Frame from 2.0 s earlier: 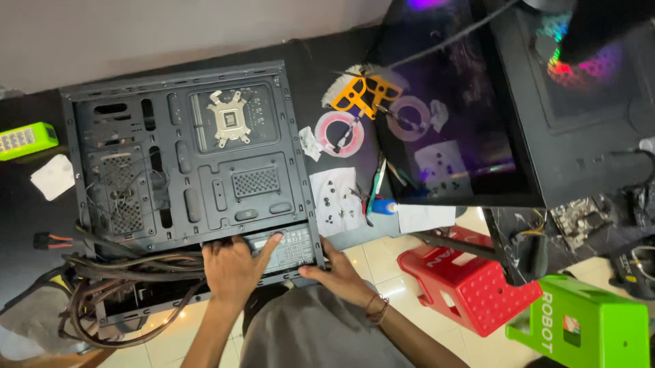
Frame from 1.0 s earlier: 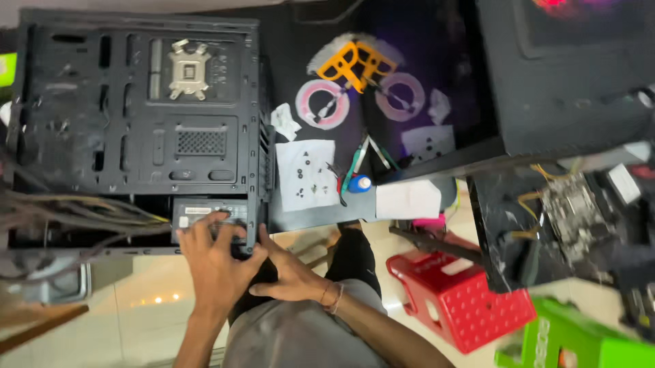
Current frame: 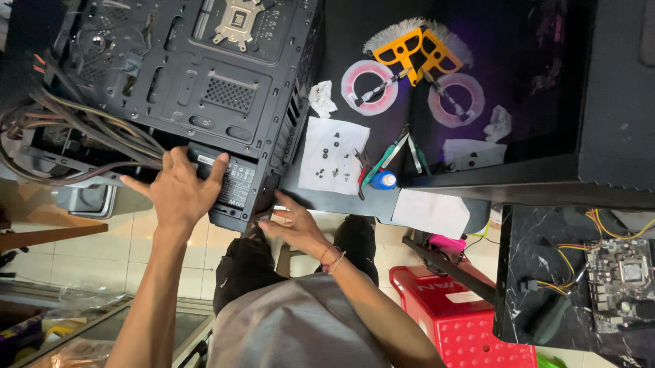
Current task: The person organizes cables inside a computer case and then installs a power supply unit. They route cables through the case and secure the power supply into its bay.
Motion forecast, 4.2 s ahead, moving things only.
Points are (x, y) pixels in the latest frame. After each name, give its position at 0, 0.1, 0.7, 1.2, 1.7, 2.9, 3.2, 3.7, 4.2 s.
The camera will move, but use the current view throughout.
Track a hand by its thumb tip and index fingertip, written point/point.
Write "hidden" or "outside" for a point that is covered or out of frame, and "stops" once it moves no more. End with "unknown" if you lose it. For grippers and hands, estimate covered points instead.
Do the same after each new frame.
black power supply unit with cables: (223, 181) (222, 180) (229, 181) (229, 184) (229, 176) (234, 187) (227, 187) (234, 191) (234, 189)
left hand: (220, 163)/(187, 163) (221, 164)/(187, 162) (229, 175)/(187, 155) (229, 177)/(189, 168) (232, 171)/(193, 159) (256, 185)/(223, 168) (247, 184)/(215, 167) (249, 181)/(209, 157) (247, 182)/(213, 160)
right hand: (263, 229)/(277, 197) (260, 229)/(275, 197) (269, 212)/(273, 195) (269, 207)/(277, 195) (271, 208)/(277, 201) (275, 216)/(276, 193) (270, 225)/(273, 194) (254, 258)/(272, 204) (249, 264)/(268, 206)

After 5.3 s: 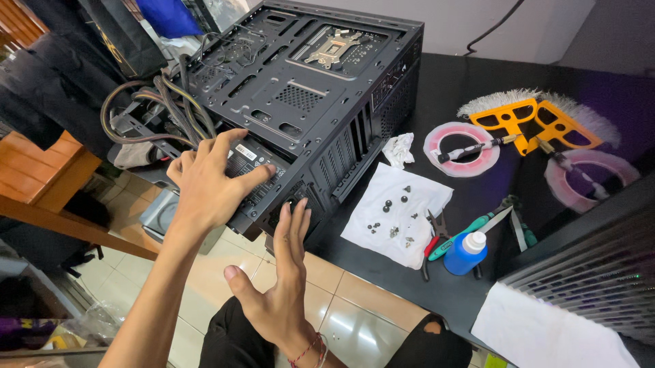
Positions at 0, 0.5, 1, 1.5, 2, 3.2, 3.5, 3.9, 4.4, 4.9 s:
black power supply unit with cables: (256, 172) (256, 171) (253, 170) (254, 169) (255, 170) (251, 178) (235, 162) (238, 161) (245, 155) (233, 142)
left hand: (272, 172)/(251, 143) (272, 173)/(253, 144) (269, 169)/(251, 142) (269, 168)/(251, 141) (269, 167)/(252, 143) (238, 167)/(248, 165) (225, 164)/(236, 146) (226, 177)/(234, 173) (216, 170)/(229, 164) (195, 145)/(210, 140)
right hand: (232, 273)/(288, 213) (233, 273)/(288, 212) (230, 269)/(285, 210) (233, 267)/(284, 209) (235, 268)/(285, 210) (295, 215)/(294, 218) (259, 163)/(265, 176) (221, 157)/(224, 153) (256, 148)/(254, 137) (268, 148)/(275, 137)

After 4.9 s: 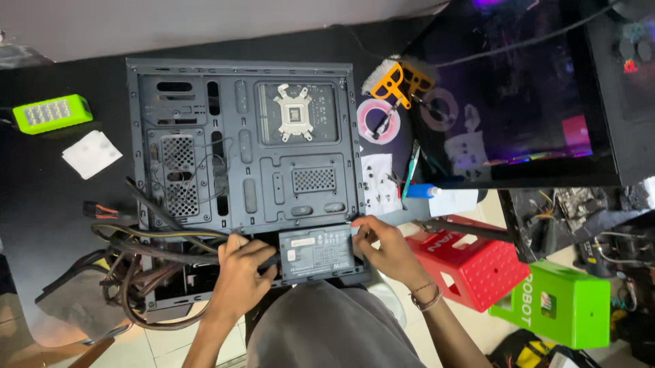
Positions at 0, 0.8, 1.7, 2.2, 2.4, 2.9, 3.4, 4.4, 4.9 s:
black power supply unit with cables: (316, 252) (294, 250) (323, 274) (326, 273) (328, 271) (320, 271) (317, 280) (306, 271) (306, 272)
left hand: (275, 274)/(278, 261) (247, 276)/(245, 271) (260, 270)/(259, 243) (264, 265)/(270, 226) (263, 269)/(272, 232) (262, 269)/(268, 230) (270, 333)/(271, 246) (282, 311)/(263, 247) (285, 307)/(268, 248)
right hand: (362, 245)/(354, 234) (337, 281)/(339, 212) (344, 230)/(330, 239) (343, 220)/(321, 250) (342, 223)/(323, 247) (342, 234)/(334, 234) (342, 279)/(338, 202) (352, 313)/(328, 242) (352, 304)/(334, 246)

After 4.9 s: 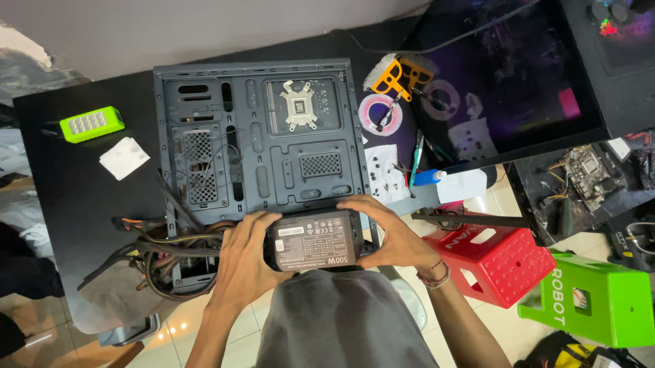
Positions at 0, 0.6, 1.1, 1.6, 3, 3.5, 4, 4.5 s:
black power supply unit with cables: (315, 240) (317, 239) (313, 244) (309, 247) (333, 230) (331, 236) (332, 234) (339, 235)
left hand: (298, 276)/(280, 221) (301, 276)/(274, 223) (292, 270)/(271, 225) (284, 277)/(272, 225) (336, 246)/(302, 220) (325, 228)/(299, 223) (320, 223)/(302, 226) (321, 224)/(299, 230)
right hand: (358, 266)/(339, 212) (348, 271)/(345, 206) (336, 277)/(330, 215) (330, 284)/(327, 218) (362, 256)/(373, 198) (390, 258)/(377, 222) (360, 250)/(364, 228) (370, 252)/(372, 227)

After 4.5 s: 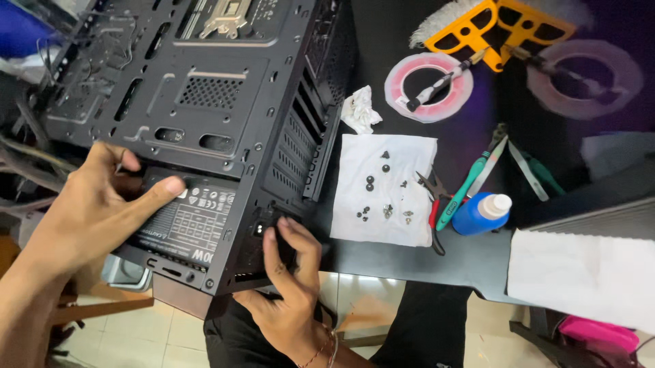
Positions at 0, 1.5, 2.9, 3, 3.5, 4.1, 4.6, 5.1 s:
black power supply unit with cables: (189, 220) (180, 228) stops
left hand: (177, 189)/(138, 183) (172, 198)/(128, 185) (169, 199)/(124, 186) (168, 200)/(122, 186) (167, 201)/(121, 185) (164, 202)/(120, 187) (165, 203)/(122, 188) (173, 201)/(126, 192)
right hand: (235, 285)/(266, 238) (248, 279)/(261, 258) (245, 280)/(258, 261) (245, 279)/(257, 261) (249, 280)/(258, 259) stops

